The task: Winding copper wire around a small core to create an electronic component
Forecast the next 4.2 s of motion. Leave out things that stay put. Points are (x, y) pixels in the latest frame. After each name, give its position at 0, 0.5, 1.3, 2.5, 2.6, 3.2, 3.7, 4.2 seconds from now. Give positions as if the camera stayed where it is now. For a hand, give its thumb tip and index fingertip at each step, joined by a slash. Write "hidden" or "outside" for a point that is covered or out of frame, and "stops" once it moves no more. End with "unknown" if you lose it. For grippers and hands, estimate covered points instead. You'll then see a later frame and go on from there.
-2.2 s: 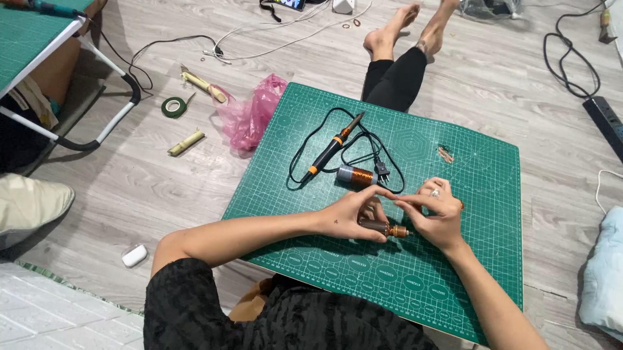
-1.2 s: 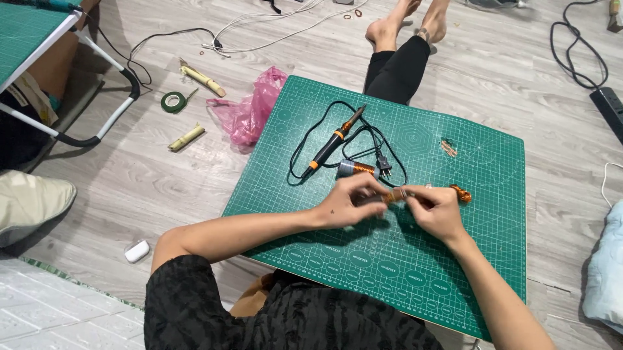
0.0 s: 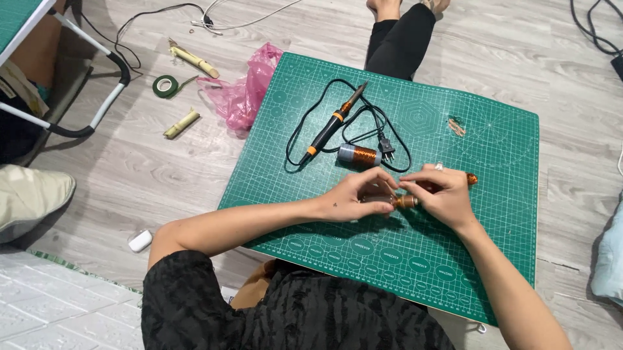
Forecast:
dark cylindrical core with copper winding: (394, 201) (385, 196) (383, 178) (383, 185) stops
left hand: (391, 207)/(397, 187) (392, 206)/(398, 192) (385, 188)/(388, 179) stops
right hand: (405, 185)/(403, 182) (408, 183)/(408, 186) (559, 51)/(506, 94) (484, 65)/(450, 56) (481, 66)/(448, 57) (477, 69)/(442, 57) (499, 60)/(457, 43) (493, 61)/(444, 56)

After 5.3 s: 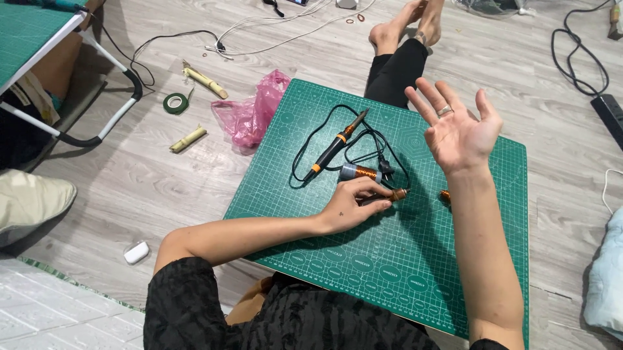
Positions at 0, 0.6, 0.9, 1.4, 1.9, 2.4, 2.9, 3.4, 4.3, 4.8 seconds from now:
dark cylindrical core with copper winding: (384, 196) (384, 195) (384, 195) (382, 187) (359, 146) (358, 149) (381, 193) (383, 211) (361, 159) (381, 189)
small bundle of copper wire: (446, 196) (446, 196) (446, 196) (446, 196) (422, 193) (420, 196) (415, 211) (406, 200) stops
left hand: (388, 202)/(391, 192) (387, 205)/(391, 195) (387, 205)/(391, 195) (384, 197)/(387, 187) (360, 148)/(363, 138) (360, 151)/(362, 139) (382, 198)/(387, 174) (381, 216)/(394, 189) (363, 166)/(362, 155) (375, 193)/(379, 165)
right hand: (484, 87)/(440, 80) (483, 96)/(445, 80) (483, 97)/(445, 79) (470, 92)/(434, 79) (381, 154)/(379, 133) (386, 151)/(377, 148) (398, 175)/(395, 174) (395, 182)/(403, 177) (405, 174)/(391, 175) (394, 169)/(390, 169)

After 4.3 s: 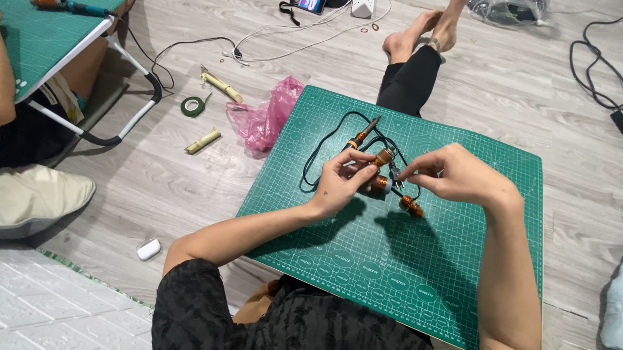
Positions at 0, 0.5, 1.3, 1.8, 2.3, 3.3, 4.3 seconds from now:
dark cylindrical core with copper winding: (373, 165) (392, 196) (391, 210) (391, 208) (381, 179) (390, 198) (383, 177)
small bundle of copper wire: (411, 206) (415, 205) hidden hidden (439, 192) hidden hidden
left hand: (374, 173)/(374, 162) (386, 200)/(391, 172) (388, 211)/(400, 195) (390, 209)/(398, 194) (381, 180)/(384, 173) (390, 198)/(387, 173) (388, 183)/(387, 176)
right hand: (417, 182)/(403, 182) (405, 176)/(401, 176) (405, 174)/(408, 174) (410, 166)/(414, 167) (420, 184)/(421, 181) (402, 176)/(404, 175) (420, 204)/(410, 203)

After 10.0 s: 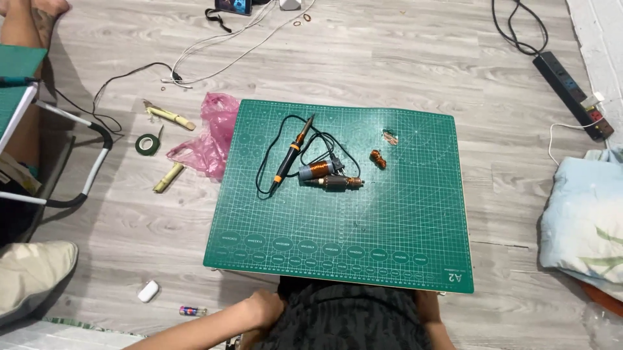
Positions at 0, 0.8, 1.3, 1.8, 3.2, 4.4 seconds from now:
left hand: (276, 314)/(269, 313) (243, 162)/(244, 144) (246, 159)/(247, 146) (243, 156)/(246, 139) (348, 204)/(347, 195) (343, 202)/(344, 195)

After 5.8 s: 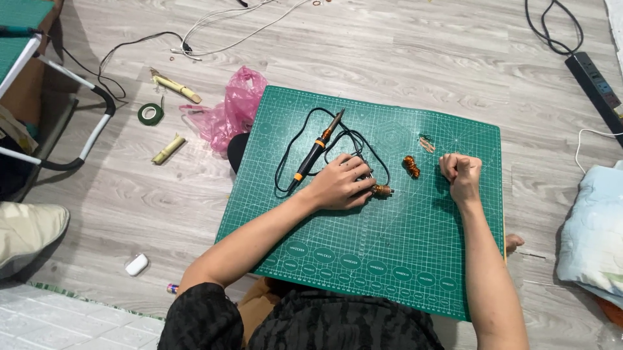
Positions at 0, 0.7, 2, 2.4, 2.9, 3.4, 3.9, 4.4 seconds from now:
right hand: (469, 157)/(452, 179) (475, 149)/(440, 135) (465, 146)/(440, 136) (467, 146)/(456, 121) (468, 145)/(453, 123) (469, 147)/(455, 124) (468, 146)/(459, 123) (483, 149)/(469, 123)

